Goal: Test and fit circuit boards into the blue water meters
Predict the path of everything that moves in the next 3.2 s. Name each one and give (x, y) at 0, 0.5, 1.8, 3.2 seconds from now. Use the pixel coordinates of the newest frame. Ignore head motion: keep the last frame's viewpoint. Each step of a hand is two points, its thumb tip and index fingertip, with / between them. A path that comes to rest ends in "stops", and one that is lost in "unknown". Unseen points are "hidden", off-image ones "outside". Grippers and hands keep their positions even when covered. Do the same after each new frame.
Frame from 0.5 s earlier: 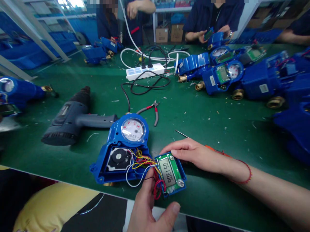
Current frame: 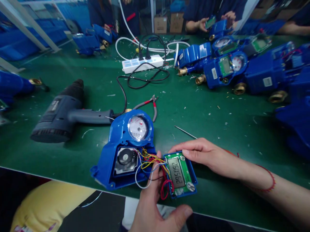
green LCD circuit board in blue holder: (180, 174) (180, 176) (179, 178) (175, 179)
left hand: (187, 203)/(159, 158) (184, 195)/(162, 158) (194, 210)/(158, 154) (186, 197)/(157, 155)
right hand: (179, 153)/(168, 155) (180, 157)/(169, 159) (178, 157)/(165, 159) (177, 196)/(174, 157)

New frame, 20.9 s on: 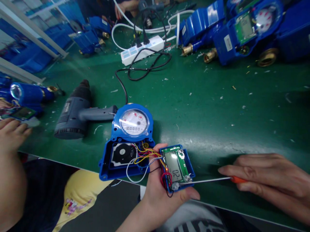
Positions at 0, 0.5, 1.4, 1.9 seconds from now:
orange and black screwdriver: hidden hidden (225, 149) (222, 155)
left hand: (198, 194)/(164, 144) (200, 193)/(163, 143) (199, 188)/(162, 145) (192, 180)/(164, 148)

